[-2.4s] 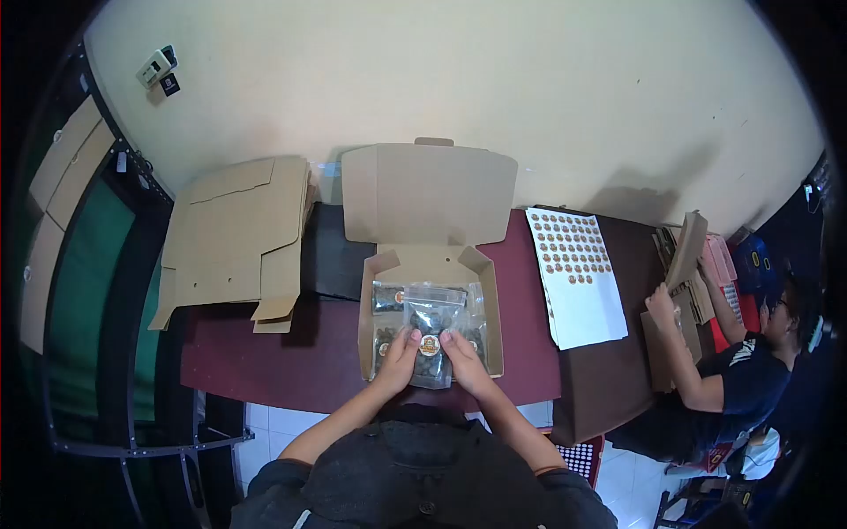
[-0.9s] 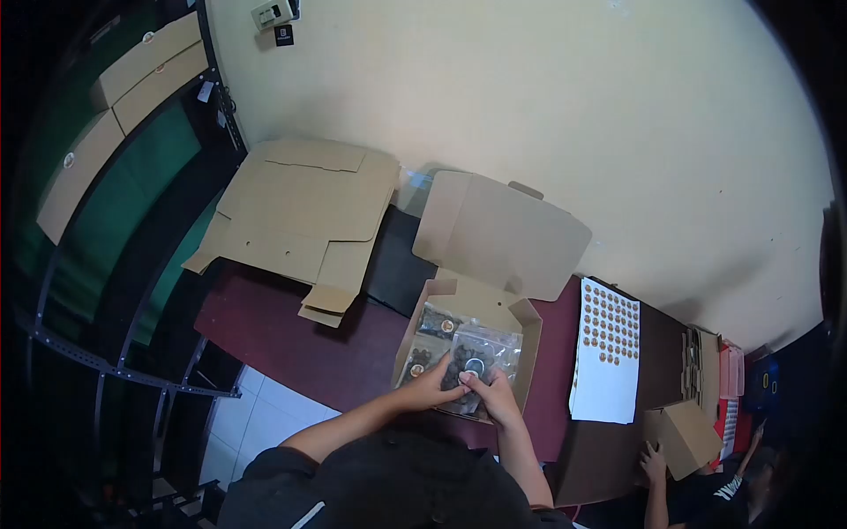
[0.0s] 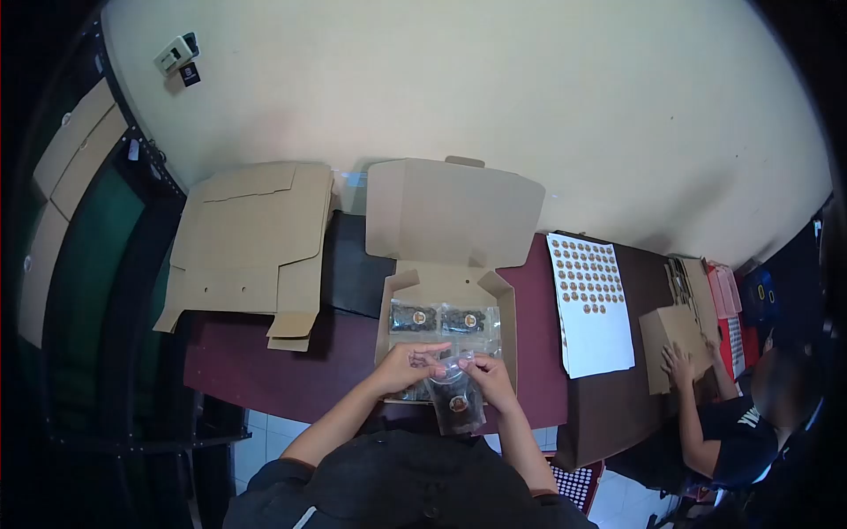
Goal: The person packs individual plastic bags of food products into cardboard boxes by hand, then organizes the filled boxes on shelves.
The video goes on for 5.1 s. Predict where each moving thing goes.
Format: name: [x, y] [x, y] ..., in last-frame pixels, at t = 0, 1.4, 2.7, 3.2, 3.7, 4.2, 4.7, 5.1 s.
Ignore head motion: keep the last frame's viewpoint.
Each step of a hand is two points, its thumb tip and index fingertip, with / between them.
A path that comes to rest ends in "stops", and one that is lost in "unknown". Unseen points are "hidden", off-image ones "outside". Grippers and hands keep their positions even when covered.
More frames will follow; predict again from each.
clear zip bag of dark food with round sticker: [457, 399] [431, 373] [431, 374] [438, 367] [455, 366] [453, 358] [439, 363] [441, 363]
left hand: [441, 371]/[446, 354] [427, 354]/[438, 354] [423, 374]/[423, 370] [414, 397]/[406, 395] [399, 384]/[418, 384] [455, 390]/[453, 340] [435, 371]/[440, 338] [442, 365]/[442, 347]
right hand: [462, 365]/[458, 369] [442, 356]/[432, 353] [444, 378]/[439, 368] [457, 403]/[446, 392] [477, 398]/[467, 386] [465, 369]/[462, 355] [447, 364]/[475, 327] [450, 364]/[447, 348]

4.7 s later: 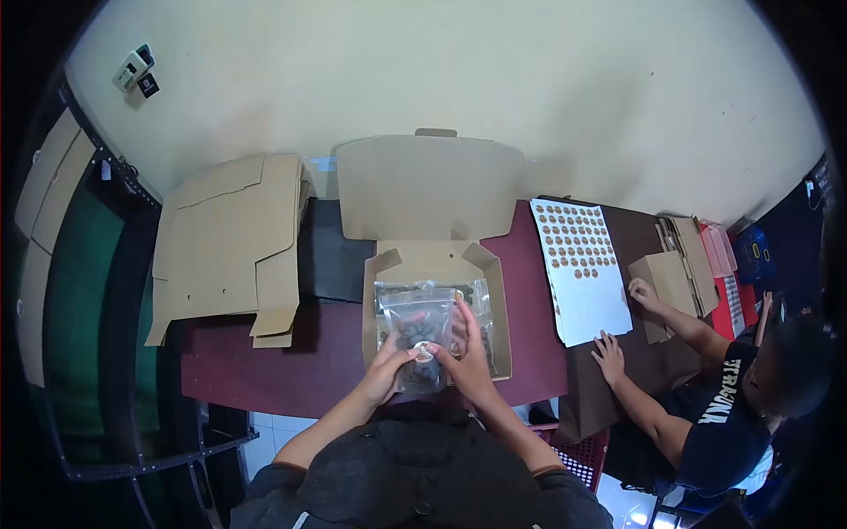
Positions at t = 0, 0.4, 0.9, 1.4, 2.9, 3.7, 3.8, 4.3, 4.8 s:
clear zip bag of dark food with round sticker: [422, 346] [427, 346] [428, 353] [429, 352] [419, 374] [428, 351] [428, 346] [434, 356] [435, 353]
left hand: [418, 356]/[421, 319] [426, 348]/[425, 329] [418, 350]/[423, 329] [420, 345]/[426, 326] [408, 354]/[412, 352] [423, 354]/[422, 326] [431, 356]/[428, 329] [411, 342]/[423, 335] [418, 369]/[426, 339]
right hand: [431, 346]/[457, 304] [435, 345]/[430, 329] [437, 347]/[428, 329] [447, 342]/[436, 325] [435, 360]/[431, 354] [438, 347]/[435, 324] [432, 348]/[433, 325] [447, 339]/[444, 338] [492, 319]/[496, 312]

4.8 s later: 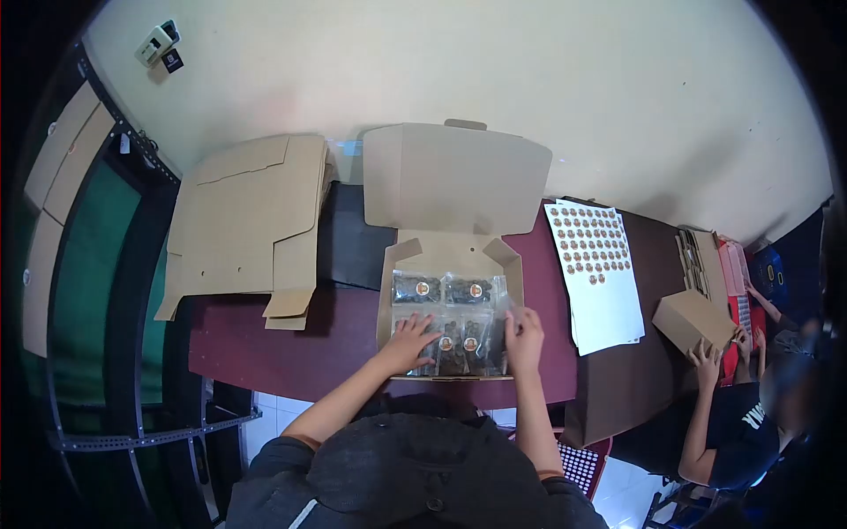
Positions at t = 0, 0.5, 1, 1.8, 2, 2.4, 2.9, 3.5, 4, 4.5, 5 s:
left hand: [431, 361]/[441, 332] [432, 361]/[438, 331] [418, 375]/[434, 322] [427, 374]/[435, 327] [424, 376]/[420, 322] [429, 379]/[422, 317] [425, 372]/[429, 325] [423, 374]/[429, 333] [428, 369]/[430, 324] unknown
right hand: [509, 317]/[514, 310] [481, 344]/[497, 317] [451, 360]/[462, 331] [460, 352]/[472, 332] [451, 349]/[463, 343] [460, 337]/[475, 321] [426, 349]/[436, 333] [454, 350]/[459, 342] [483, 341]/[487, 330] [480, 347]/[486, 327] [474, 354]/[478, 335]

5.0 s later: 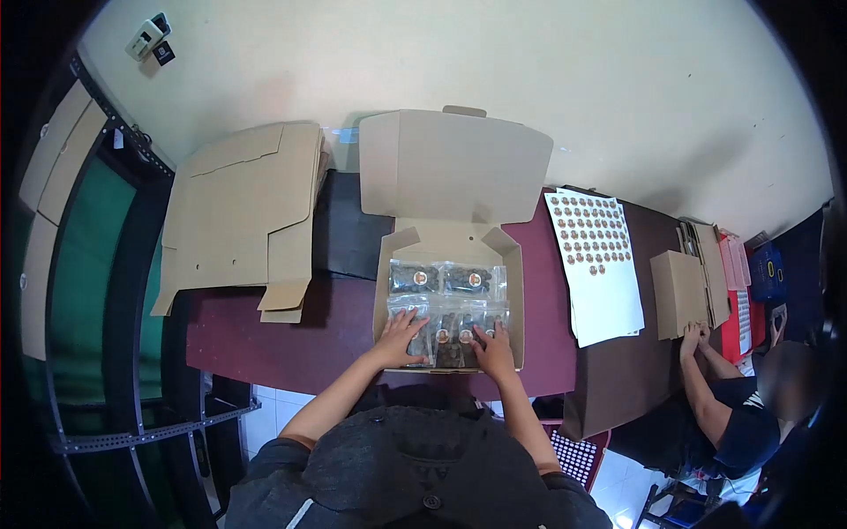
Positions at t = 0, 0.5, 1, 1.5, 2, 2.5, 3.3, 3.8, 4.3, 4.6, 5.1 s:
closed cardboard box with round sticker: [679, 294] [679, 294] [679, 294] [679, 294] [679, 294] [679, 294] [679, 294] [679, 294] [637, 363] [648, 387] [631, 416]
left hand: [424, 363]/[427, 319] [420, 367]/[431, 330] [436, 357]/[446, 322] [415, 336]/[403, 310] [422, 350]/[419, 317] [423, 353]/[424, 324] [539, 397]/[549, 384] [583, 371]/[559, 352] [561, 377]/[559, 380] [552, 396]/[556, 402] [538, 428]/[542, 434]
right hand: [473, 345]/[477, 325] [474, 336]/[490, 310] [440, 349]/[441, 333] [430, 352]/[438, 339] [436, 346]/[444, 327] [434, 348]/[442, 327] [586, 408]/[599, 402] [586, 392]/[607, 392] [580, 420]/[577, 415] [615, 443]/[609, 435] [631, 451]/[632, 438]

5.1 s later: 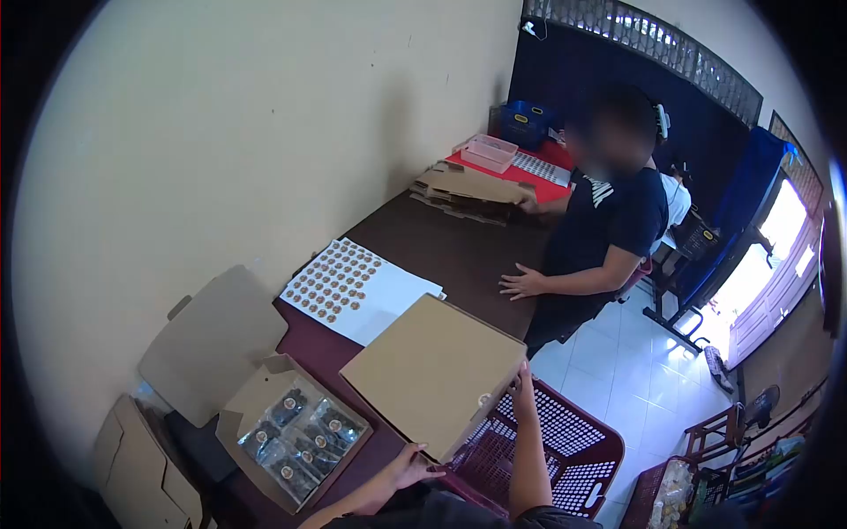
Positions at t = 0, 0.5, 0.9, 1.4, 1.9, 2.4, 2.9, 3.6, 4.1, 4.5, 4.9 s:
closed cardboard box with round sticker: [434, 374] [330, 427] [116, 474] hidden hidden hidden hidden hidden hidden hidden hidden
left hand: [423, 445]/[444, 441] [330, 528]/[358, 510] unknown
right hand: [528, 365]/[524, 354] [501, 450]/[497, 402] [164, 462]/[145, 439] unknown

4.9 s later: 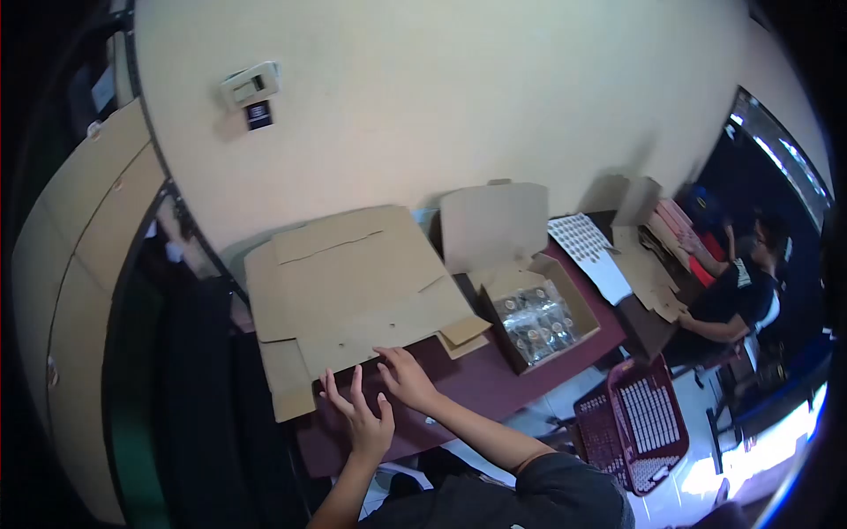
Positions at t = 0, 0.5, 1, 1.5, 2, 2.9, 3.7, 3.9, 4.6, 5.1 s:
left hand: [380, 399]/[357, 370] [551, 369]/[555, 342] [551, 330]/[545, 307] [530, 340]/[522, 323] [543, 356]/[542, 332] [520, 322]/[513, 309] [547, 347]/[543, 324] [541, 356]/[542, 330] [549, 346]/[543, 344] [560, 350]/[552, 336]
right hand: [382, 369]/[378, 349] [564, 340]/[562, 329] [622, 319]/[620, 314] [597, 309]/[593, 306] [554, 324]/[550, 319] [533, 301]/[526, 287] [543, 313]/[540, 301] [543, 325]/[542, 307] [557, 329]/[563, 317] [556, 324]/[562, 310]

